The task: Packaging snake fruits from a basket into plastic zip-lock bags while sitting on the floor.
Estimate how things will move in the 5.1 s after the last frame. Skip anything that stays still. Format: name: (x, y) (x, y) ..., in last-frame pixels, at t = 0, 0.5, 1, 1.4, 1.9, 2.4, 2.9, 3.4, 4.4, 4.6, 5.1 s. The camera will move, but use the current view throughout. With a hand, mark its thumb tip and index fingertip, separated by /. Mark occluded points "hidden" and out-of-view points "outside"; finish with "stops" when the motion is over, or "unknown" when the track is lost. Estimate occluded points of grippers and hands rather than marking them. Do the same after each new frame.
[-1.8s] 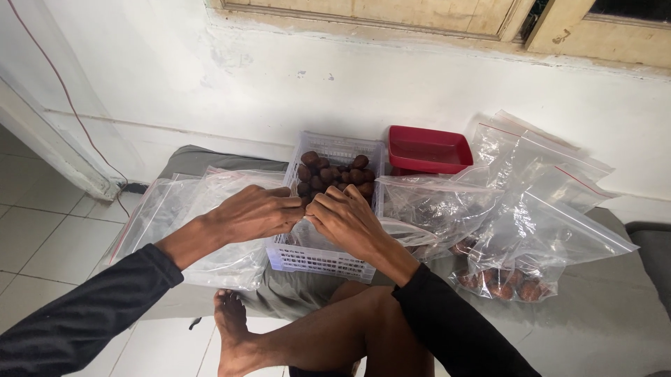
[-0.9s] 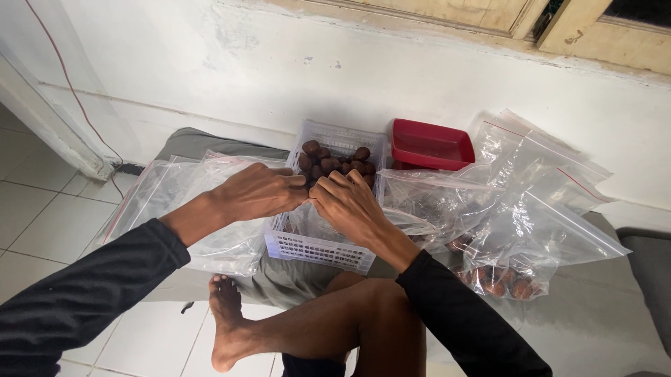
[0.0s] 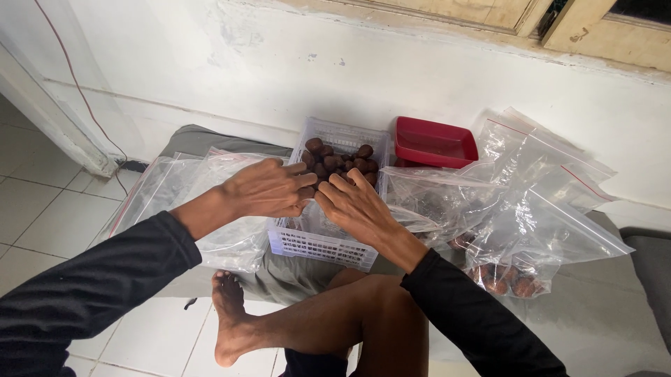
clear zip-lock bag of snake fruits: (325, 221) (325, 222) (326, 220) (342, 224) (353, 226) (356, 226) (350, 227) (339, 220) (328, 218) stops
left hand: (302, 202)/(291, 195) (306, 201)/(305, 202) (300, 200)/(294, 201) (315, 208)/(323, 164) (299, 218)/(290, 203) (300, 212)/(299, 205) (303, 212)/(300, 200) (297, 204)/(302, 201) (296, 192)/(303, 189) stops
right hand: (329, 203)/(328, 200) (334, 206)/(335, 205) (339, 207)/(341, 208) (331, 200)/(335, 203) (338, 212)/(337, 212) (333, 213)/(335, 214) (322, 213)/(321, 212) (318, 203)/(320, 205) (330, 202)/(330, 203) (337, 203)/(337, 204) (336, 197)/(335, 199)

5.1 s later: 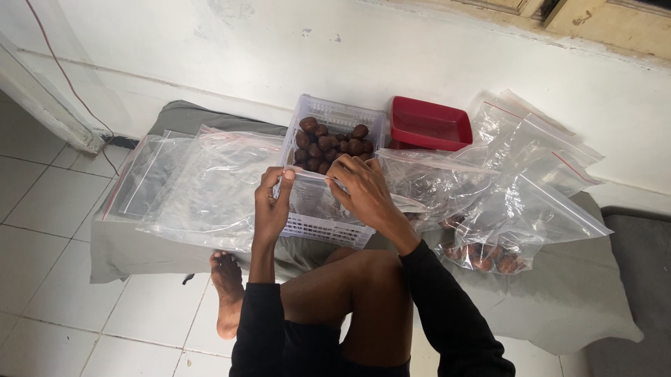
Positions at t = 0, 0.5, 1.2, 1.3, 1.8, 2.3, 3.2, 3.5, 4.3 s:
left hand: (291, 171)/(299, 169) (282, 177)/(290, 176) (291, 170)/(298, 169) (291, 169)/(298, 169) (320, 185)/(313, 164) (321, 177)/(319, 179) (318, 181)/(314, 176) (329, 181)/(329, 182) (321, 176)/(315, 181)
right hand: (331, 180)/(331, 182) (324, 182)/(323, 182) (337, 189)/(339, 190) (340, 187)/(341, 190) (351, 180)/(351, 182) (347, 184)/(350, 187) (350, 184)/(354, 188) (350, 183)/(352, 188) (357, 188)/(361, 192)

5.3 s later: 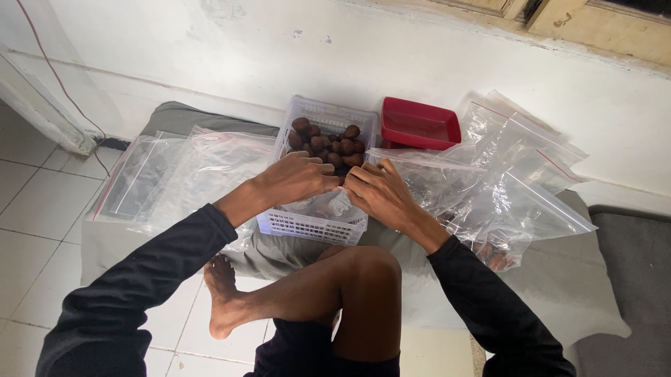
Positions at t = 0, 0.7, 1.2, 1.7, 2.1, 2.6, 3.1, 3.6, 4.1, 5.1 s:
left hand: (327, 182)/(329, 186) (321, 180)/(324, 185) (322, 181)/(320, 182) (340, 185)/(344, 190) (337, 183)/(339, 189) (337, 182)/(333, 187) (335, 181)/(330, 185) (334, 180)/(329, 184) (329, 179)/(323, 181) (323, 175)/(315, 176)
right hand: (350, 188)/(354, 194) (357, 190)/(362, 197) (366, 193)/(371, 200) (364, 193)/(367, 197) (364, 195)/(367, 201) (369, 197)/(374, 203) (372, 198)/(381, 205) (380, 197)/(387, 205) (385, 199)/(390, 204) (392, 198)/(399, 204)

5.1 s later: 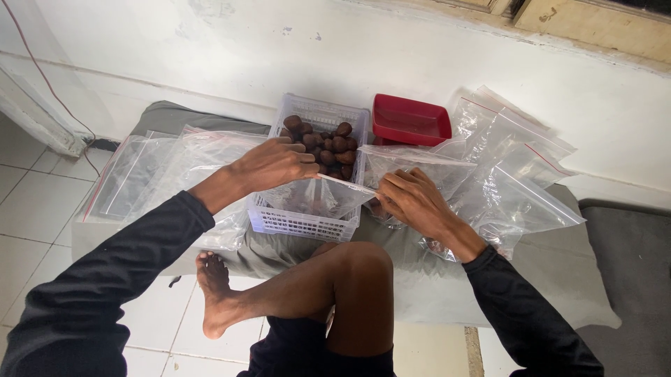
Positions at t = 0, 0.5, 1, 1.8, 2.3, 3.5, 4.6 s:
clear zip-lock bag of snake fruits: (318, 196) (318, 196) (320, 197) (315, 180) (322, 165) (334, 148) (322, 170)
left hand: (313, 172)/(305, 173) (310, 170)/(302, 171) (301, 175)/(282, 170) (246, 136)/(256, 138) (265, 106)/(267, 110) (266, 75)/(279, 68) (256, 121)/(266, 115)
right hand: (383, 194)/(389, 200) (384, 195)/(390, 199) (392, 193)/(398, 200) (395, 166)/(395, 166) (414, 151)/(413, 152) (440, 132)/(439, 134) (404, 155)/(403, 155)

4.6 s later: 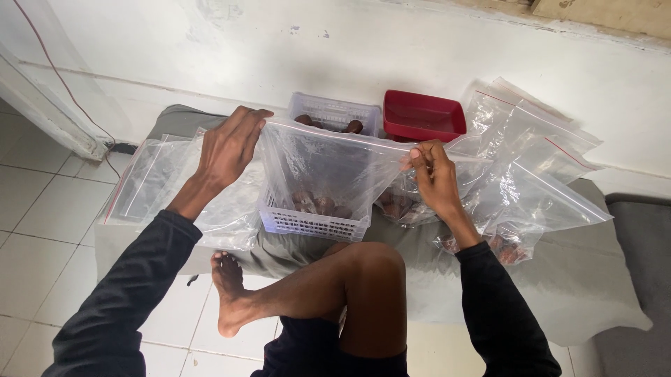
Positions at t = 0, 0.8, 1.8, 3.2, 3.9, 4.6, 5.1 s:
clear zip-lock bag of snake fruits: (329, 170) (321, 174) (323, 133) (468, 191) (431, 183) (430, 192) (419, 213)
left hand: (261, 122)/(271, 115) (276, 154)/(246, 122) (262, 125)/(269, 130) (398, 183)/(391, 195) (384, 166)/(384, 168) (398, 240)/(406, 232) (387, 241)/(395, 227)
right hand: (413, 152)/(412, 152) (390, 162)/(403, 153) (372, 150)/(369, 150) (525, 219)/(519, 228) (472, 192)/(473, 206) (402, 251)/(424, 232) (400, 243)/(422, 226)

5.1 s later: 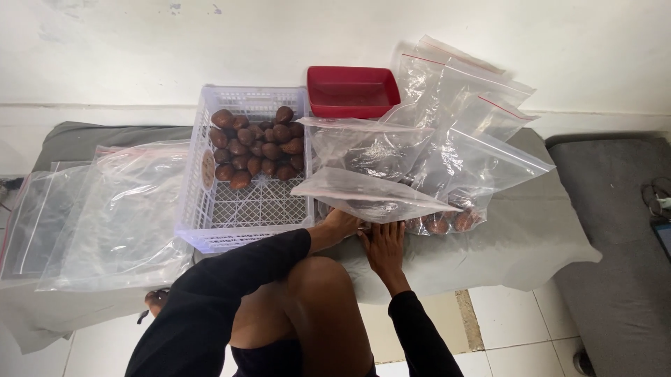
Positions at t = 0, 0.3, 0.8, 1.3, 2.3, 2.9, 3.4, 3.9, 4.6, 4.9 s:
clear zip-lock bag of snake fruits: (372, 197) (363, 194) (366, 169) (362, 174) (356, 168) (357, 167) (354, 167) (359, 163) (354, 163) (354, 163)
left hand: (344, 233)/(350, 217) (354, 226)/(360, 213) (385, 154)/(391, 197) (382, 157)/(381, 157) (354, 164)/(376, 133) (350, 161)/(359, 143) (298, 168)/(298, 151) (240, 177)/(240, 168) (241, 201)/(243, 198) (243, 196)/(240, 195)
right hand: (356, 235)/(376, 212) (356, 232)/(373, 214) (378, 224)/(384, 211) (324, 228)/(351, 197) (405, 218)/(457, 202) (405, 219)/(453, 202) (343, 224)/(362, 196) (347, 172)/(362, 153) (259, 177)/(259, 174) (227, 151)/(228, 140)

